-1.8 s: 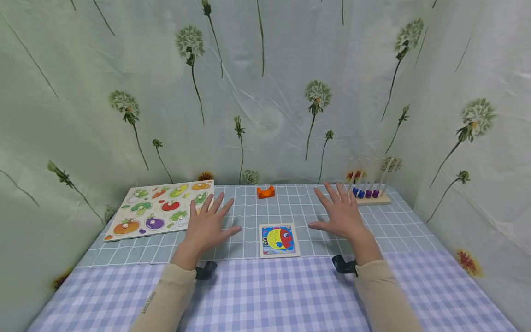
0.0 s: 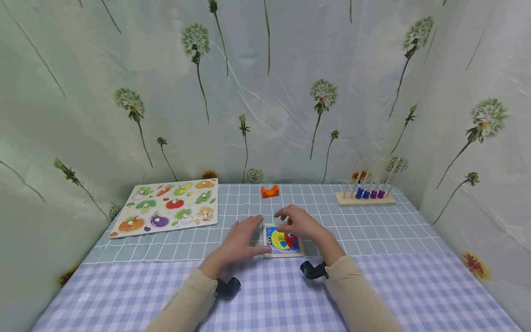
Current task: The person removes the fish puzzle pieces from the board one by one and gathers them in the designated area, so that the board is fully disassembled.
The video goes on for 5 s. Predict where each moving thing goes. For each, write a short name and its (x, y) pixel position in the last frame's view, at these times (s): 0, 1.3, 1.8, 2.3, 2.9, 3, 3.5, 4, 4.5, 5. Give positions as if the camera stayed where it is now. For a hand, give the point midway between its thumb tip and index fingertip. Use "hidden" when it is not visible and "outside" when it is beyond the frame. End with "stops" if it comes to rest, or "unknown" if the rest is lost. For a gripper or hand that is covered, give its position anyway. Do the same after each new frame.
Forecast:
left hand: (265, 234) (268, 249) stops
right hand: (274, 226) (268, 234) stops

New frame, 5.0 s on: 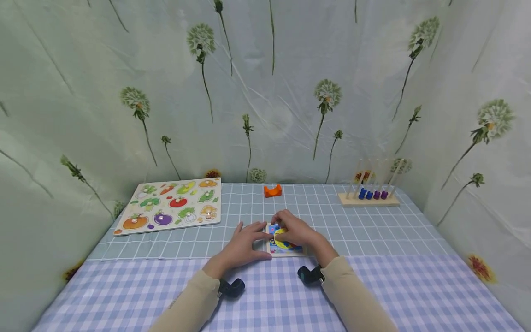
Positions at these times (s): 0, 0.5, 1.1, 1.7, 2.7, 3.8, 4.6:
blue corner puzzle piece with yellow tab: (275, 228) (275, 227) (279, 219) (307, 211) (312, 214) stops
right hand: (271, 232) (271, 228) (274, 219) (304, 207) (309, 216) (301, 213) (275, 230)

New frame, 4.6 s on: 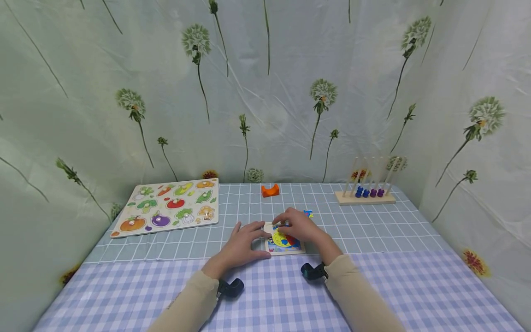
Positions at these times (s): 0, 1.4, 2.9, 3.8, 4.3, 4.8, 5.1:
blue, yellow and red edge puzzle piece: (281, 230) (282, 229) (281, 221) (293, 210) (306, 206) (315, 207) (320, 209)
right hand: (273, 229) (273, 230) (279, 221) (293, 208) (305, 204) (315, 206) (320, 207)

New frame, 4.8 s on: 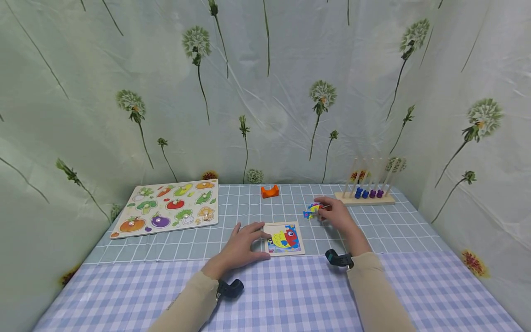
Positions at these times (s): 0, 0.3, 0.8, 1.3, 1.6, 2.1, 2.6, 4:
blue, yellow and red edge puzzle piece: (314, 207) (319, 209) (322, 211) stops
right hand: (315, 207) (320, 208) (323, 211) (322, 213) (322, 213) (322, 215) (323, 214) (285, 231)

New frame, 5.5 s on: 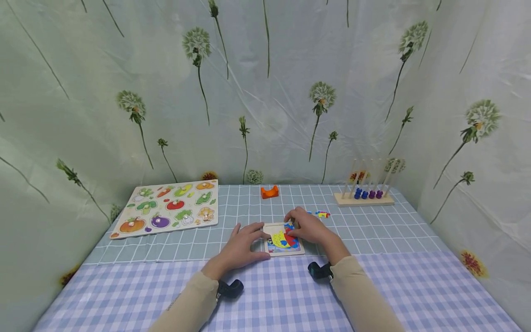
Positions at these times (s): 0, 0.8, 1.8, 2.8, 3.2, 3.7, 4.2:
blue corner puzzle piece with red patch: (290, 227) (292, 222) (321, 204) (336, 211) stops
right hand: (283, 230) (287, 223) (318, 204) (335, 210) stops

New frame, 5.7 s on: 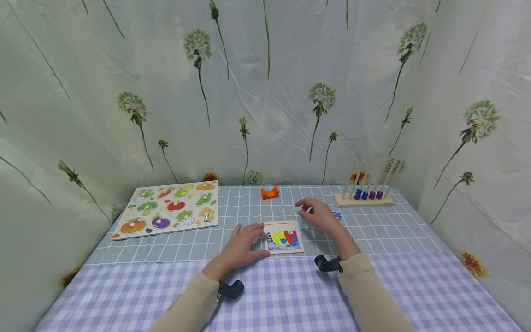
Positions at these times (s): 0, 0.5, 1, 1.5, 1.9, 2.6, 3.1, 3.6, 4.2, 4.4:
yellow fish-tail puzzle piece: (273, 238) (273, 238) (273, 236) (273, 236) (274, 234) (273, 234) (273, 234) (274, 231) (275, 230) (277, 228)
right hand: (295, 211) (271, 233) (267, 239) (268, 237) (268, 236) (269, 235) (270, 235) (272, 232) (273, 230) (274, 225)

